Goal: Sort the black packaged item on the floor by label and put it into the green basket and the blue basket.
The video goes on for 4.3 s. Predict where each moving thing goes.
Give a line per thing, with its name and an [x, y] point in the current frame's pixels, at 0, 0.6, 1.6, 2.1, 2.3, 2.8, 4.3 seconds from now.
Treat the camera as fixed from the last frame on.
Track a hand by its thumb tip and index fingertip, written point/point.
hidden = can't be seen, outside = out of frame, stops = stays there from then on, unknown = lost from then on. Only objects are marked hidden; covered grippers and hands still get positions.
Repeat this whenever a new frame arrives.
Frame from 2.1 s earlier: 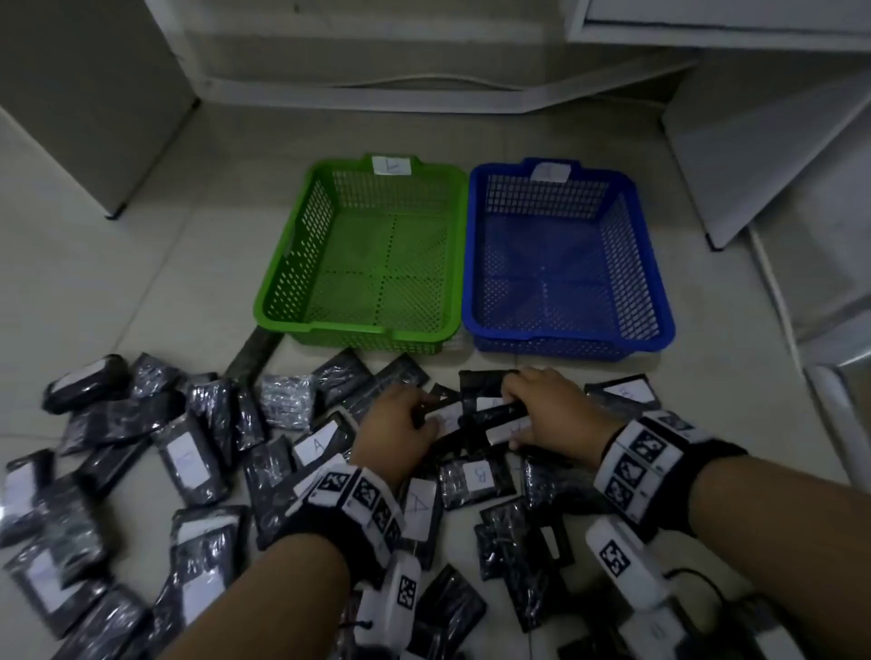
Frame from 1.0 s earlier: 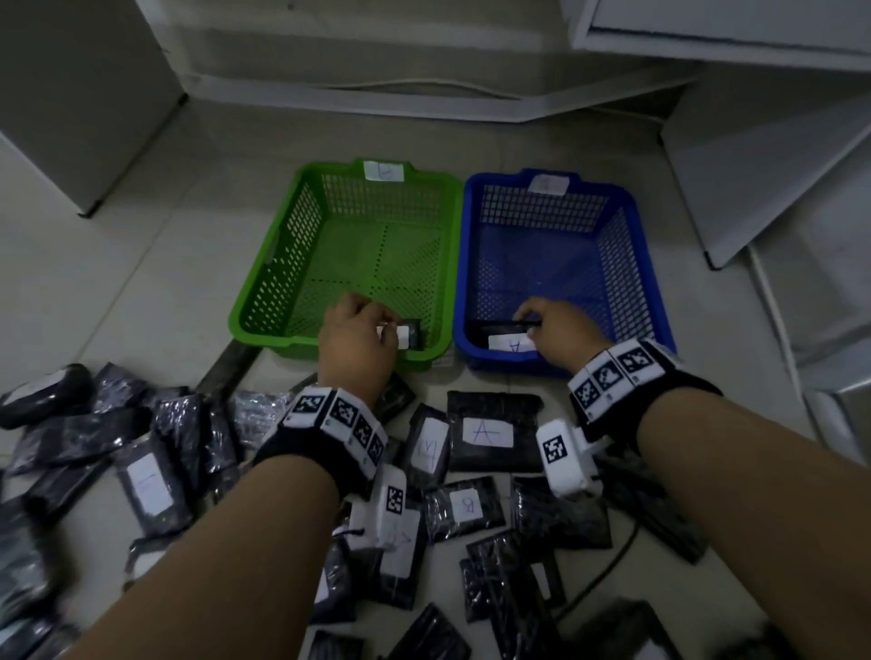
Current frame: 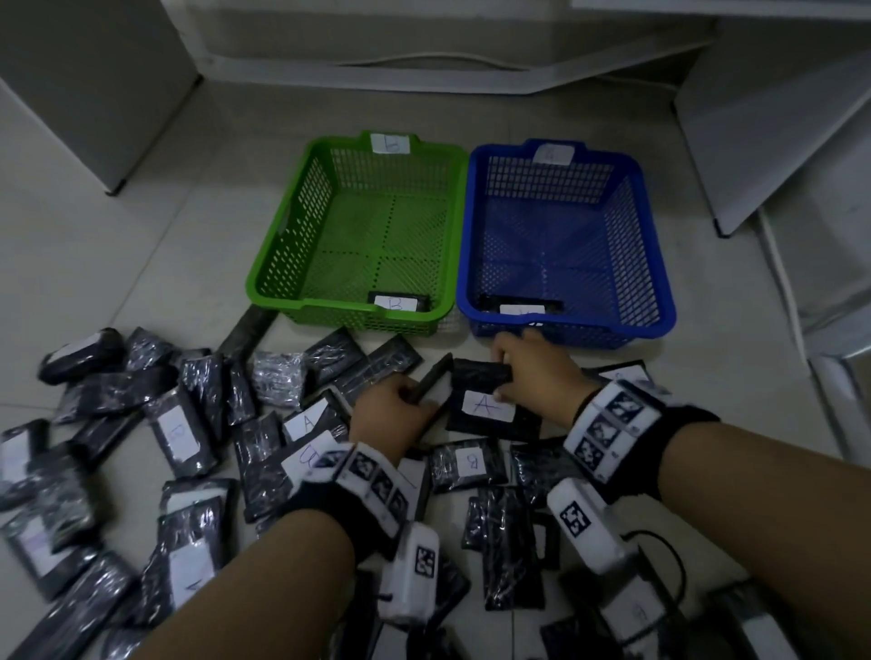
black packet labeled B: [433, 381] [397, 230] [406, 272] stops
wide black packet labeled A: [490, 403] [527, 232] [526, 271] stops
glossy black packet labeled B: [544, 467] [544, 467] [544, 467] [559, 459] [537, 425] [446, 316] [366, 294]
glossy black packet labeled A: [623, 395] [623, 395] [623, 395] [619, 394] [609, 364] [560, 253] [518, 241]
left hand: [428, 398]/[418, 390] [372, 248]/[372, 230] [486, 343]/[504, 334] [560, 486]/[549, 439] [533, 444]/[531, 416] [441, 356]/[446, 314] [467, 304]/[478, 271]
right hand: [493, 395]/[498, 361] [545, 224]/[542, 212] [615, 344]/[599, 343] [619, 416]/[615, 381] [602, 369]/[595, 362] [559, 264]/[561, 262] [551, 245]/[549, 245]

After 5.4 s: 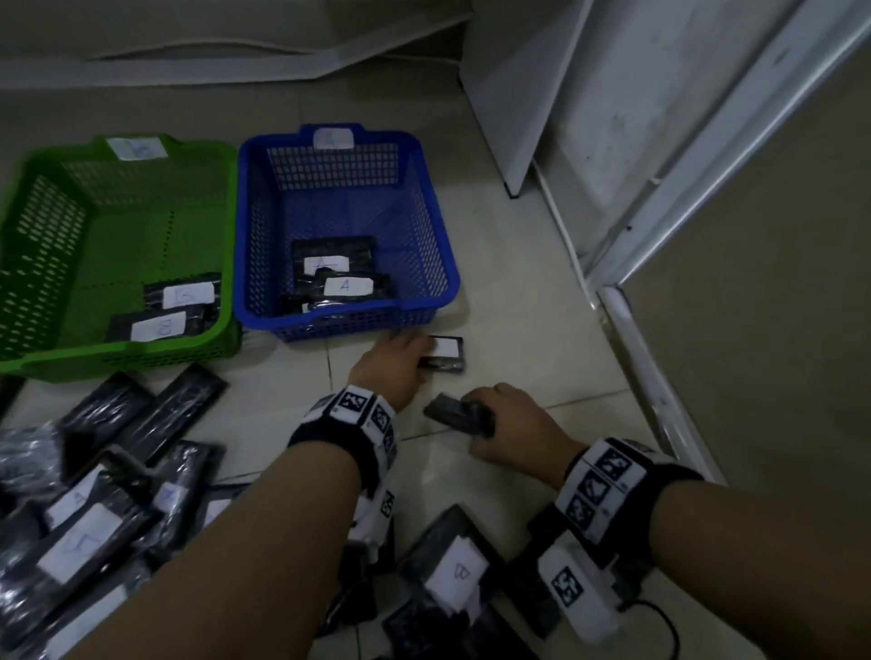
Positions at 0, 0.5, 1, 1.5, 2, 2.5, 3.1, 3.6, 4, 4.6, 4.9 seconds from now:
small black packet labeled B: [442, 352] [357, 384] [192, 330] [175, 309] [168, 319] [168, 319] hidden hidden hidden hidden hidden
glossy black packet labeled A: [459, 415] [420, 335] [309, 270] [313, 297] [321, 298] stops
small glossy black packet labeled B: [293, 492] [293, 492] [293, 492] [293, 492] [293, 492] [286, 445] [164, 312] [178, 313] [190, 314] stops
long black packet labeled A: hidden hidden hidden [217, 536] [217, 536] [219, 542] [104, 390] [219, 273] [340, 259] [329, 257] [329, 257]
left hand: [416, 378]/[426, 348] [358, 421]/[358, 364] [195, 364]/[162, 314] [141, 302]/[147, 272] [133, 389]/[143, 370] [223, 560]/[219, 479] [46, 403]/[39, 393] [190, 293]/[168, 276] [315, 280]/[320, 257] [401, 382]/[420, 378] [512, 499]/[531, 502]
right hand: [473, 438]/[469, 413] [437, 333]/[434, 320] [330, 257]/[327, 245] [324, 292]/[317, 280] [251, 430]/[238, 418] [268, 452]/[274, 429] [178, 290]/[157, 292] [343, 285]/[338, 284] [424, 325]/[413, 310] [522, 454]/[502, 428] [584, 588]/[587, 496]

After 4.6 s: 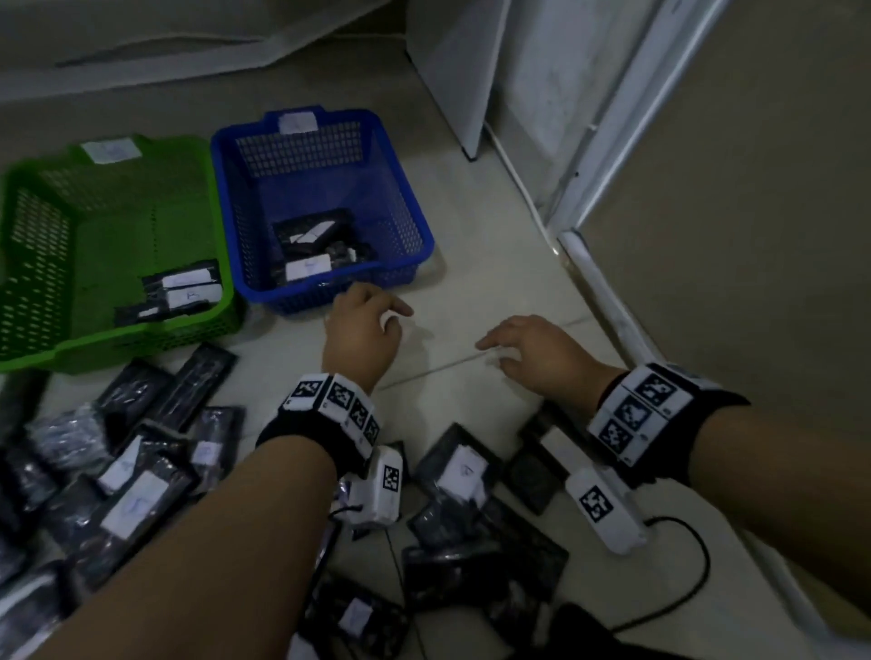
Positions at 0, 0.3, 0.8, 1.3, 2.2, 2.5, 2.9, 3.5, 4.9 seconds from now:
long black packet labeled B: [561, 442] [556, 440] [562, 432] [537, 343] [180, 234] [200, 291] [140, 296] stops
black packet labeled A: [531, 479] [531, 479] [545, 477] [491, 362] [86, 319] [53, 319] [255, 221] [369, 224] [364, 226]
black packet with white label: hidden hidden [641, 424] [641, 424] hidden hidden hidden hidden [480, 353]
left hand: [394, 325]/[410, 320] [499, 406]/[515, 406] [540, 468]/[516, 426] [482, 369]/[468, 362] [47, 343]/[19, 317] [17, 338]/outside [233, 241]/[223, 216] [373, 242]/[364, 221] [455, 513]/[451, 443]
right hand: [504, 371]/[484, 353] [566, 470]/[563, 401] [583, 450]/[587, 428] [550, 351]/[544, 352] [202, 238]/[182, 221] [192, 280]/[161, 274] [361, 232]/[343, 234] [450, 266]/[429, 252] [487, 356]/[479, 339]

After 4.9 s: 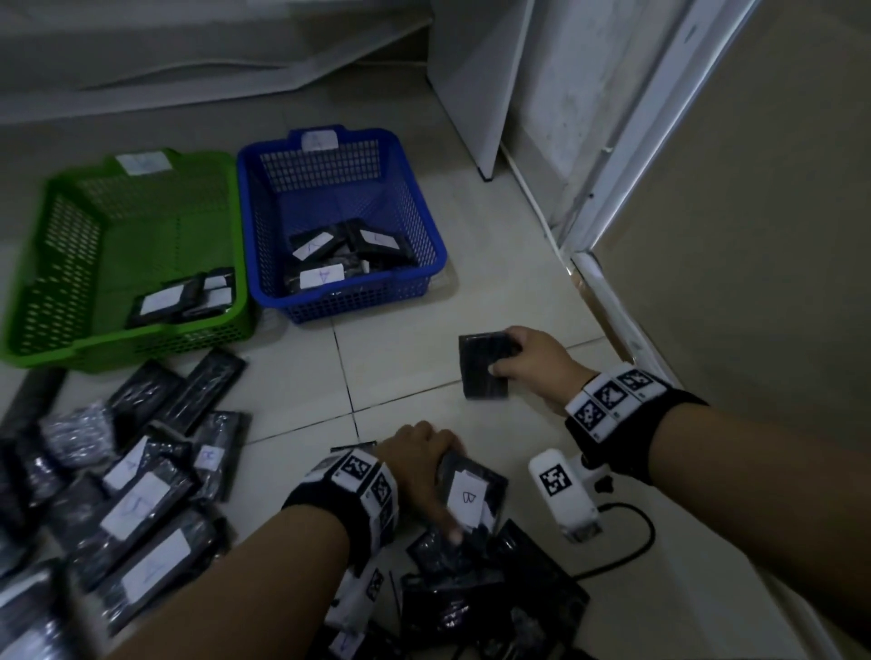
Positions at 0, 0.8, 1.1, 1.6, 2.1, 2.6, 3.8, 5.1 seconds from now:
wide black packet labeled B: [470, 497] [301, 362] [203, 337] [140, 268] [230, 233] [186, 230] [201, 238] [201, 238]
black packet with white label: [485, 365] [357, 291] [250, 261] hidden hidden hidden hidden hidden
black packet with small label: [215, 453] hidden hidden hidden hidden hidden [227, 434] [138, 331]
long glossy black packet labeled B: [200, 391] [200, 391] [200, 391] [200, 391] hidden hidden [186, 397] [222, 289]
left hand: [455, 534]/[455, 461] [306, 394]/[284, 339] [170, 337]/[146, 316] [115, 281]/[100, 273] [202, 242]/[188, 235] [155, 230]/[143, 234] [239, 463]/[209, 420] [125, 330]/[148, 327]
right hand: [494, 372]/[488, 355] [387, 294]/[370, 291] [280, 269]/[279, 248] [267, 259]/[249, 254] [326, 265]/[324, 268] [240, 304]/[233, 282] [227, 381]/[188, 371] [240, 294]/[235, 273]

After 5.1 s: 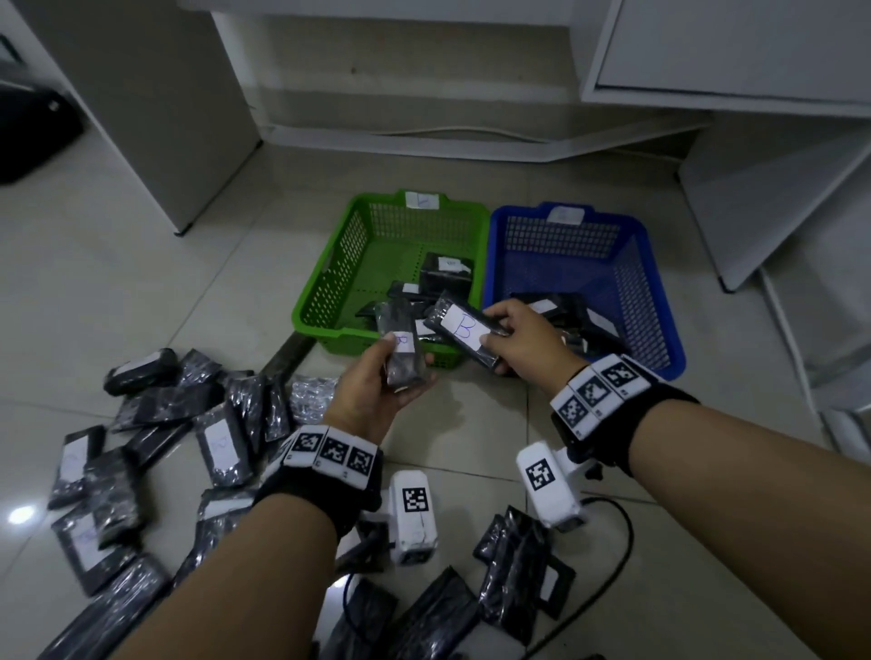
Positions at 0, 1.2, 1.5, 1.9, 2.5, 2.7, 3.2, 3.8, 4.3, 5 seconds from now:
black packet with small label: [400, 342] [410, 297] [392, 304] stops
long glossy black packet labeled B: [467, 328] [427, 325] stops
glossy black packet labeled A: hidden outside outside outside outside outside [588, 585] [526, 448] [476, 399] [591, 321]
flat black packet labeled A: hidden hidden hidden outside outside outside [671, 642] [588, 438] [562, 338] [640, 334]
long glossy black packet: [517, 573] [517, 573] [517, 573] [518, 544] [518, 569] [518, 569] [518, 569] [518, 569] [518, 569] hidden
left hand: [395, 339]/[410, 342] [402, 314]/[408, 303] [460, 414]/[477, 407] [547, 597]/[531, 542] outside outside [573, 578]/[596, 565] [521, 457]/[523, 444] [470, 404]/[441, 374] [577, 337]/[574, 307]
right hand: [479, 336]/[479, 317] [532, 431]/[509, 425] [555, 504]/[535, 494] [608, 594]/[585, 580] outside outside [677, 620]/[663, 596] [625, 493]/[631, 484] [583, 374]/[590, 357] [680, 387]/[657, 368]

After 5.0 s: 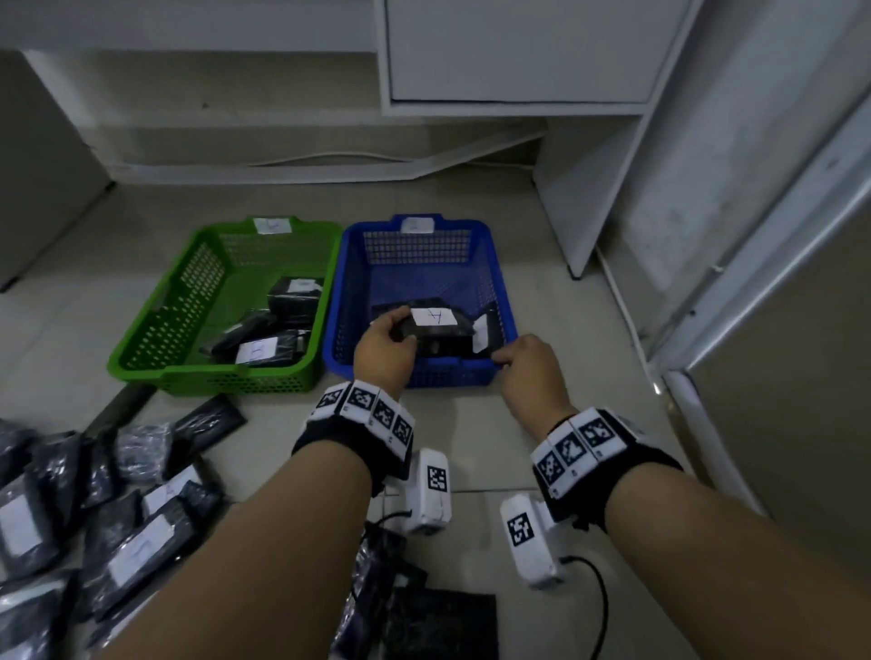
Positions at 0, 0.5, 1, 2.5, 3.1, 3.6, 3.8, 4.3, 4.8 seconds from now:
long glossy black packet: hidden hidden [368, 570] [285, 338] [390, 312] stops
flat black packet labeled A: [442, 623] [442, 623] [420, 629] [346, 309] hidden hidden hidden hidden hidden
thin black packet labeled B: [396, 585] [396, 585] [396, 585] [396, 585] [396, 585] [396, 585] [396, 585] [430, 601] outside
left hand: [411, 338]/[408, 309] [391, 436]/[409, 425] [384, 594]/[364, 533] [252, 342]/[250, 321] [367, 320]/[371, 298] [354, 365]/[374, 353] [375, 472]/[388, 460] [427, 649]/[416, 599] outside
right hand: [511, 371]/[493, 356] [479, 461]/[464, 432] outside/[431, 604] [361, 329]/[368, 323] [431, 367]/[433, 357] [458, 375]/[439, 341] [447, 411]/[436, 368] outside outside

